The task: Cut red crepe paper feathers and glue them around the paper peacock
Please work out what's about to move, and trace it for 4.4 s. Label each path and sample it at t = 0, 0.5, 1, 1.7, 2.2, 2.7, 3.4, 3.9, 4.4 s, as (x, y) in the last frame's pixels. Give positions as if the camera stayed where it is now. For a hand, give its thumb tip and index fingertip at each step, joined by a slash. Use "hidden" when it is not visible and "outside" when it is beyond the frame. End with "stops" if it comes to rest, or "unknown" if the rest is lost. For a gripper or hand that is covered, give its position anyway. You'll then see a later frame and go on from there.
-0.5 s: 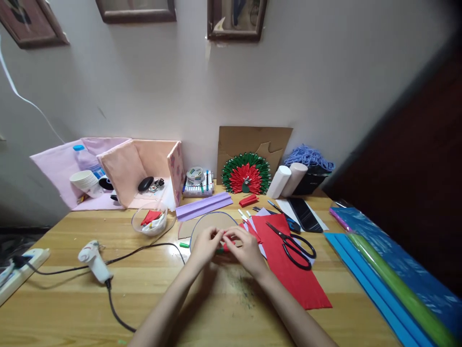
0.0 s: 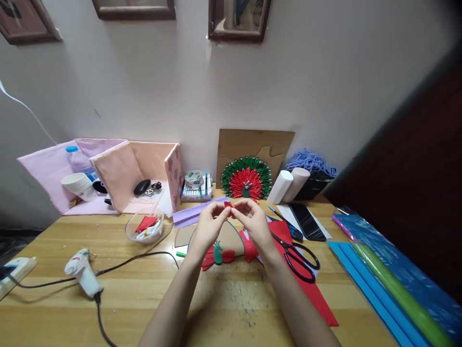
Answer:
black scissors: (293, 254) (293, 254) (293, 254) (293, 254) (293, 254) (293, 254) (290, 249) (292, 235) (254, 255)
small red crepe paper feather: (228, 205) (229, 209) (228, 208) (231, 208) (234, 210) (236, 213) (245, 212) stops
left hand: (231, 206)/(230, 210) (230, 206)/(230, 213) (232, 205)/(229, 211) (232, 206)/(232, 207) (235, 207)/(235, 212) (240, 213)/(237, 216) (251, 216)/(248, 218) stops
right hand: (230, 209)/(234, 207) (234, 208)/(235, 207) (235, 212)/(236, 208) (236, 210)/(238, 206) (240, 217)/(234, 217) (239, 213)/(240, 213) (299, 261)/(297, 255) (293, 248)/(298, 247) (260, 241)/(242, 254)

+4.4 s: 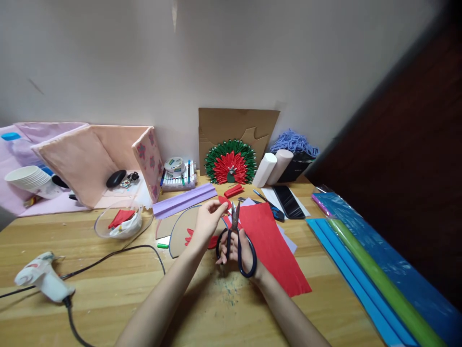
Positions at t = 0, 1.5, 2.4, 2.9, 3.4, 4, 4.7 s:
black scissors: (235, 241) (240, 245) (240, 244) (240, 244) (241, 244) (265, 231) (276, 231)
small red crepe paper feather: (224, 201) (230, 208) (228, 207) (228, 206) (230, 208) (232, 208) (245, 223)
left hand: (232, 203)/(230, 207) (236, 209)/(234, 213) (233, 210)/(230, 215) (232, 209)/(229, 216) (233, 211)/(229, 217) (235, 213)/(232, 216) (247, 222)/(244, 227)
right hand: (241, 226)/(224, 241) (250, 236)/(230, 249) (235, 239)/(231, 248) (240, 239)/(232, 251) (235, 239)/(231, 248) (256, 221)/(258, 233) (244, 227)/(245, 229)

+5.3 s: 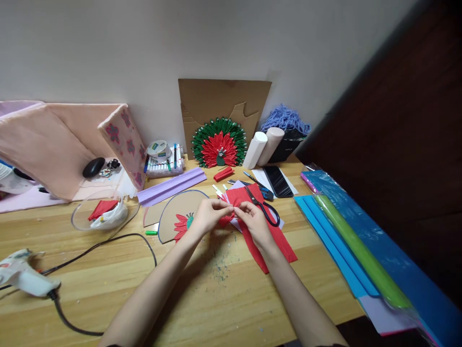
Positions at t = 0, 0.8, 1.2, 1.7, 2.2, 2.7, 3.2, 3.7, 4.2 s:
small red crepe paper feather: (235, 205) (235, 206) (236, 206) (238, 206) (236, 209) (222, 202) (181, 211) stops
left hand: (236, 208)/(234, 212) (236, 207)/(236, 208) (236, 208)/(239, 207) (239, 208)/(240, 208) (232, 211)/(234, 213) (191, 211)/(194, 211) (168, 225)/(163, 218) stops
right hand: (234, 209)/(237, 210) (236, 208)/(237, 208) (237, 207)/(238, 207) (239, 207)/(240, 207) (240, 205)/(241, 202) (222, 203)/(223, 202) (181, 210)/(181, 210) (182, 214)/(182, 215) (182, 216)/(184, 217)

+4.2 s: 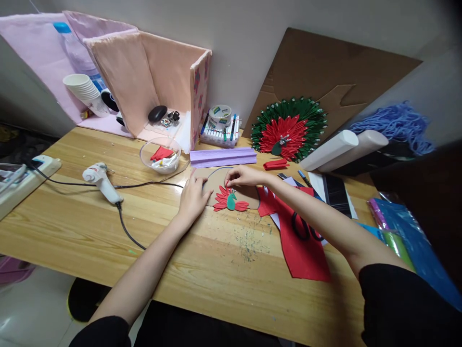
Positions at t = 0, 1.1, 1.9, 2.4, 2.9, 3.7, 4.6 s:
left hand: (211, 190)/(208, 181) (225, 195)/(228, 188) (229, 199)/(229, 190) (228, 198)/(232, 191) (228, 198)/(231, 191) (229, 199)/(231, 195) (216, 184)/(217, 181)
right hand: (227, 186)/(226, 187) (233, 193)/(231, 189) (232, 194)/(232, 194) (233, 194)/(233, 193) (234, 191)/(232, 192) (233, 190)/(233, 192) (258, 193)/(253, 192)

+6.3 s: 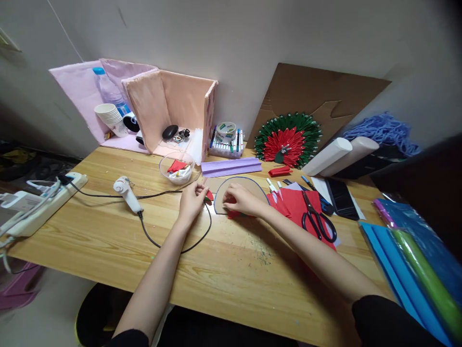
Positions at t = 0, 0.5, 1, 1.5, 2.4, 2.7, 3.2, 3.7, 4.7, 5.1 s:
left hand: (209, 188)/(207, 191) (217, 194)/(215, 196) stops
right hand: (226, 203)/(226, 202) (236, 202)/(236, 204) (233, 213)/(233, 215) (240, 216)/(240, 217) (223, 209)/(223, 211) (228, 204)/(228, 207) (260, 180)/(261, 182) (238, 209)/(237, 212) (232, 208)/(233, 211) (235, 201)/(237, 202)

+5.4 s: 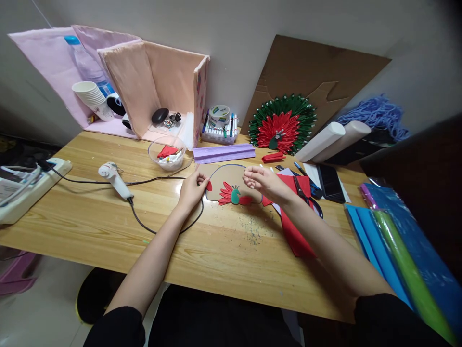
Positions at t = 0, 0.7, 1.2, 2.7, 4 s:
small red crepe paper feather: (209, 186) (211, 182) (215, 168) (225, 178) (261, 158)
left hand: (209, 179)/(207, 181) (211, 175)/(209, 177) (215, 160)/(212, 163) (172, 136)/(177, 147) (251, 157)/(244, 158)
right hand: (245, 173)/(248, 177) (304, 181)/(301, 185) (297, 167)/(296, 169) (250, 177)/(238, 170) (275, 163)/(270, 161)

